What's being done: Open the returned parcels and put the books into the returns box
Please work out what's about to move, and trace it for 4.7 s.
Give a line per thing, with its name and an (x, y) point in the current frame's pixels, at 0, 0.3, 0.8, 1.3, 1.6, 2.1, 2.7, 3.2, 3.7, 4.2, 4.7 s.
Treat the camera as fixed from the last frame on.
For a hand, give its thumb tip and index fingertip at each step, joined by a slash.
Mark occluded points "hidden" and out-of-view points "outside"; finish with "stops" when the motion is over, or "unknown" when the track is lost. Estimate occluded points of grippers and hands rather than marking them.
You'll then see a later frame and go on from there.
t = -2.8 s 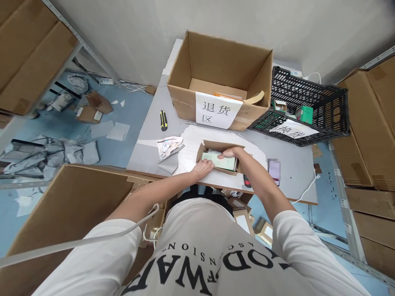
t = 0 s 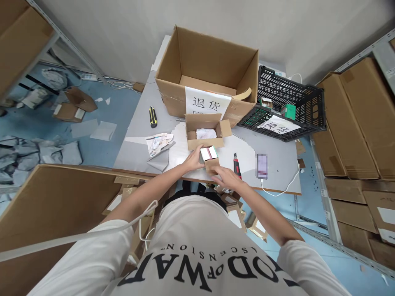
green and white product box: (209, 156) (211, 161) (213, 164) (212, 166) (212, 166) (211, 160) (215, 168) (240, 174) stops
pink bottle: hidden hidden (211, 160) (210, 162) (209, 161) (230, 142) (223, 130) (218, 128) (215, 126) (219, 131) (224, 136)
left hand: (208, 165)/(207, 147) (208, 166)/(211, 156) (210, 168)/(208, 164) (212, 170)/(208, 153) (211, 168)/(208, 154) (213, 166)/(203, 147) (214, 166)/(207, 140) (218, 147)/(213, 130) (214, 144)/(208, 129) (218, 151)/(211, 133) (210, 148)/(223, 151)
right hand: (214, 174)/(210, 171) (212, 162)/(211, 156) (218, 161)/(215, 153) (213, 165)/(213, 158) (211, 163)/(212, 157) (247, 148)/(247, 133) (237, 149)/(230, 146) (225, 150)/(222, 147) (221, 149)/(219, 144) (232, 116)/(230, 110) (241, 118)/(239, 116)

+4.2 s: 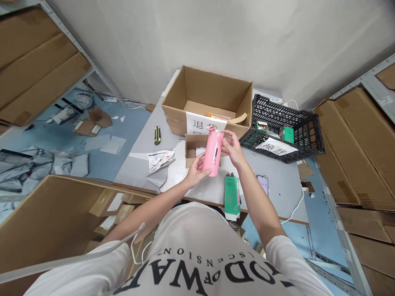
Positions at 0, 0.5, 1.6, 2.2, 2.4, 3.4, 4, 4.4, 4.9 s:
green and white product box: (231, 197) (231, 197) (231, 197) (231, 197) (231, 197) (234, 192) (204, 178) (204, 183) (202, 182)
pink bottle: (213, 152) (217, 157) (221, 161) (220, 163) (222, 164) (262, 181) (229, 186) (218, 175) (209, 183)
left hand: (211, 171)/(206, 153) (203, 168)/(216, 171) (207, 175)/(218, 179) (217, 188)/(207, 174) (219, 190)/(207, 175) (237, 197)/(238, 190) (205, 190)/(202, 176) (205, 195)/(205, 179) (204, 193)/(205, 178)
right hand: (223, 139)/(224, 133) (232, 141)/(231, 139) (235, 148)/(234, 147) (235, 150)/(236, 144) (235, 149)/(236, 145) (288, 177)/(284, 170) (240, 191)/(244, 173) (223, 183)/(230, 168) (212, 191)/(213, 175)

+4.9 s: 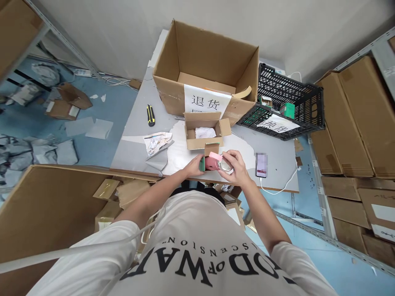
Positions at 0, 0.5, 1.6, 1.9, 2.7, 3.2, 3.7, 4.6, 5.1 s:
green and white product box: (207, 163) (207, 163) (208, 159) (208, 160) (208, 159) (217, 156) (337, 88) (296, 113) (296, 112)
left hand: (208, 173)/(208, 158) (206, 173)/(206, 159) (206, 168)/(204, 158) (208, 169)/(203, 154) (207, 168)/(207, 151) (204, 173)/(201, 152) (201, 167)/(197, 154) (198, 169)/(193, 158) (191, 154)/(185, 143)
right hand: (220, 170)/(221, 155) (210, 172)/(209, 159) (212, 156)/(213, 143) (211, 162)/(209, 158) (209, 169)/(207, 165) (219, 167)/(217, 162) (343, 92)/(362, 84) (287, 115)/(295, 115) (278, 122)/(287, 114)

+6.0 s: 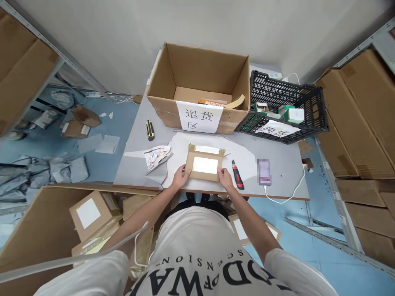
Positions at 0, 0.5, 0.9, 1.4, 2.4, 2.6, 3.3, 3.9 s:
oblong brown cardboard parcel: (205, 163) (205, 161) (204, 167) (207, 161) (205, 171) (206, 171) (201, 170) (207, 171)
red and black utility knife: (238, 176) (238, 176) (238, 176) (237, 173) (236, 169) (229, 159) (205, 169) (246, 173)
left hand: (190, 171)/(188, 165) (189, 178)/(188, 168) (189, 170)/(185, 164) (195, 164)/(188, 159) (193, 178)/(192, 176) (199, 183)/(199, 177) stops
right hand: (219, 169)/(219, 172) (217, 183)/(219, 173) (223, 169)/(225, 173) (223, 160)/(225, 165) (234, 176)/(239, 169) (229, 167)/(227, 157) (210, 173)/(198, 170) (256, 182)/(244, 171)

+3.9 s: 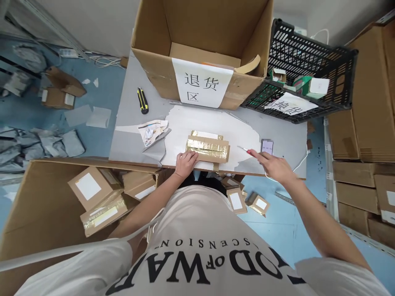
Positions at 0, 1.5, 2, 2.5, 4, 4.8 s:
oblong brown cardboard parcel: (207, 150) (207, 149) (264, 214) (243, 218) hidden hidden
red and black utility knife: (249, 152) (243, 157) stops
crumpled white printed wrapper: (154, 132) (176, 146) (241, 182) hidden hidden hidden
brown parcel with white label: (90, 187) (90, 187) (90, 187) (90, 187) (93, 185) (88, 231)
left hand: (199, 160)/(200, 154) (181, 145)/(182, 141) (239, 201)/(245, 196) (242, 192)/(242, 183) unknown
right hand: (259, 162)/(248, 150) (231, 158)/(223, 151) (278, 247)/(271, 230) (271, 230)/(267, 220) (95, 178)/(98, 172) (72, 226)/(72, 215)

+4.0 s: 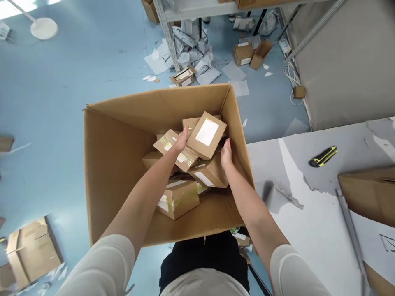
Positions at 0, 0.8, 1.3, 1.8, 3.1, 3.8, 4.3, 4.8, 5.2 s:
brown parcel with white label: (207, 135) (191, 189) (202, 230) (268, 247) outside (325, 291) (321, 272) (320, 273) outside
right hand: (225, 144)/(223, 137) (222, 197)/(218, 173) (247, 271)/(236, 211) outside/(318, 257) outside outside outside outside outside

